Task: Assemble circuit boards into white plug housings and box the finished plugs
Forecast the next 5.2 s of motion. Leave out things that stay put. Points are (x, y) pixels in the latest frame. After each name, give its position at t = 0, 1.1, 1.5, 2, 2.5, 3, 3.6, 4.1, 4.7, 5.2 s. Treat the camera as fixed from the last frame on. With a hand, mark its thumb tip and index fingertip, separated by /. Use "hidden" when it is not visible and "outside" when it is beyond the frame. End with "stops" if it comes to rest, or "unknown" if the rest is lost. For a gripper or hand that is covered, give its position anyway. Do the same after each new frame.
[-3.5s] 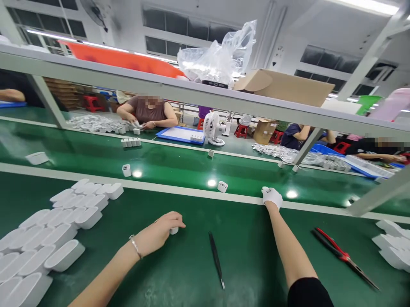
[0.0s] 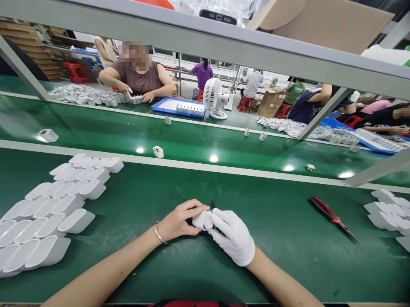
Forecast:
white plug housing: (199, 220) (202, 218) (202, 220) (210, 225) (203, 203) (204, 210) (205, 208) (204, 207) (251, 160) (241, 165)
circuit board with white cap: (208, 220) (212, 222) (209, 221) (211, 226) (203, 204) (205, 209) (205, 209) (204, 207) hidden hidden
black tweezers: (212, 205) (212, 205) (212, 205) (212, 205) (216, 214) (230, 208) (228, 209) (234, 214) (214, 242) (214, 242)
white plug housing: (77, 222) (77, 222) (77, 222) (77, 222) (77, 222) (77, 222) (77, 222) (77, 222) (77, 222) (112, 215)
circuit board with white cap: (309, 167) (309, 167) (309, 167) (309, 167) (309, 167) (309, 167) (309, 167) (309, 167) (309, 167) (225, 161)
left hand: (201, 225)/(211, 208) (199, 221)/(210, 207) (200, 224)/(211, 209) (206, 234)/(217, 208) (204, 210)/(207, 203) (207, 212)/(208, 210) (208, 214)/(208, 211) (206, 210)/(207, 207) (133, 211)/(127, 197) (109, 219)/(116, 219)
right hand: (213, 226)/(208, 224) (216, 229)/(212, 229) (210, 226)/(203, 230) (213, 224)/(209, 205) (218, 220)/(217, 211) (226, 204)/(227, 205) (219, 205)/(221, 205) (228, 205)/(227, 203) (247, 160)/(247, 159) (227, 159)/(230, 157)

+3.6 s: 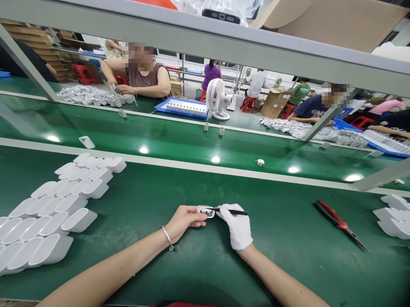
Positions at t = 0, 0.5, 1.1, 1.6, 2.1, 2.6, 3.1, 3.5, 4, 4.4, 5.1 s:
white plug housing: (206, 211) (204, 210) (254, 162) (244, 168) stops
black tweezers: (229, 211) (236, 217) (215, 246) (215, 246) (215, 246) hidden hidden hidden hidden (219, 230) (228, 209)
white plug housing: (80, 220) (80, 220) (80, 220) (113, 216) (184, 213) (189, 221) (189, 221) (195, 227) (198, 222) (194, 209) (197, 215)
circuit board with white cap: (259, 162) (259, 162) (259, 162) (223, 166) (178, 233) (185, 226) (181, 228) (191, 234) (191, 230) (184, 214) (186, 219)
left hand: (209, 216)/(209, 213) (207, 212)/(209, 209) (134, 212)/(128, 197) (110, 219)/(117, 219) (195, 225)/(188, 209) (199, 221)/(197, 203) (200, 223)/(198, 204) (208, 247)/(206, 206) (207, 233)/(207, 207) (200, 214)/(199, 197) (204, 220)/(206, 208)
right hand: (221, 207)/(222, 208) (230, 208)/(229, 205) (250, 161)/(250, 161) (230, 160)/(233, 159) (211, 213)/(212, 196) (202, 229)/(201, 216) (199, 231)/(200, 208) (197, 228)/(192, 213) (201, 219)/(198, 211) (220, 237)/(225, 235) (221, 204)/(221, 206)

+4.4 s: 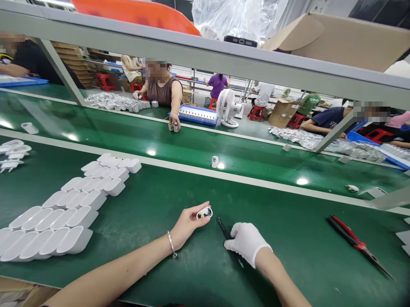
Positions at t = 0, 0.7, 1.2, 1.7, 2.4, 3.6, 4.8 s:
black tweezers: (227, 236) (239, 216) (239, 222) (233, 216) (239, 218) stops
white plug housing: (204, 213) (207, 219) (207, 218) (209, 223) (210, 221) (212, 225) (208, 223)
circuit board with white cap: (206, 214) (207, 219) (207, 219) (210, 223) (211, 222) (214, 227) hidden
left hand: (211, 218)/(210, 202) (215, 224)/(216, 213) (215, 223)/(216, 212) (216, 228)/(218, 216) (216, 224)/(218, 216) (218, 230)/(218, 216) (217, 226)/(215, 212)
right hand: (229, 244)/(234, 242) (232, 209)/(232, 212) (228, 216)/(229, 217) (223, 211)/(223, 216) (230, 211)/(230, 214) (231, 208)/(232, 214) (208, 236)/(203, 225)

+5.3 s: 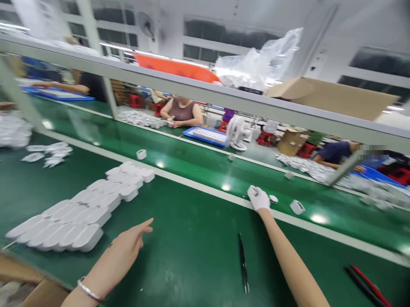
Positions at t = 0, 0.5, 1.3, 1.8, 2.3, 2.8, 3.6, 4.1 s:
black tweezers: (243, 262) (243, 262) (243, 262) (243, 262) (243, 262) (243, 262) (241, 238) (242, 240)
white plug housing: (253, 191) (234, 189) stops
white plug housing: (87, 238) (92, 239) (200, 238) (214, 236) (214, 237) (221, 244) stops
circuit board with white cap: (274, 199) (254, 218) (218, 253) (229, 233) (228, 232) (230, 239) stops
left hand: (142, 234)/(152, 221) (93, 244)/(93, 247) (206, 247)/(200, 221) (212, 241)/(222, 229) (214, 243)/(224, 230) (220, 251)/(226, 232) (221, 244)/(226, 238) (224, 245)/(228, 240)
right hand: (252, 190)/(254, 192) (258, 199)/(262, 196) (221, 270)/(219, 245) (228, 247)/(226, 236) (227, 245)/(221, 237) (233, 237)/(229, 232) (237, 234)/(236, 235) (233, 234)/(233, 236)

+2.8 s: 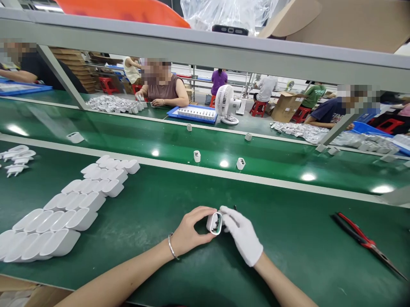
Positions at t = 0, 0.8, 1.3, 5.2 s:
black tweezers: (235, 208) (234, 216) (235, 217) (217, 236)
white plug housing: (214, 223) (209, 223) (212, 224) (170, 181)
bunch of white plug housings: (37, 245) (37, 245) (37, 245) (113, 210)
left hand: (214, 231)/(218, 212) (214, 225)/(219, 217) (216, 225)/(221, 219) (111, 215)/(65, 186)

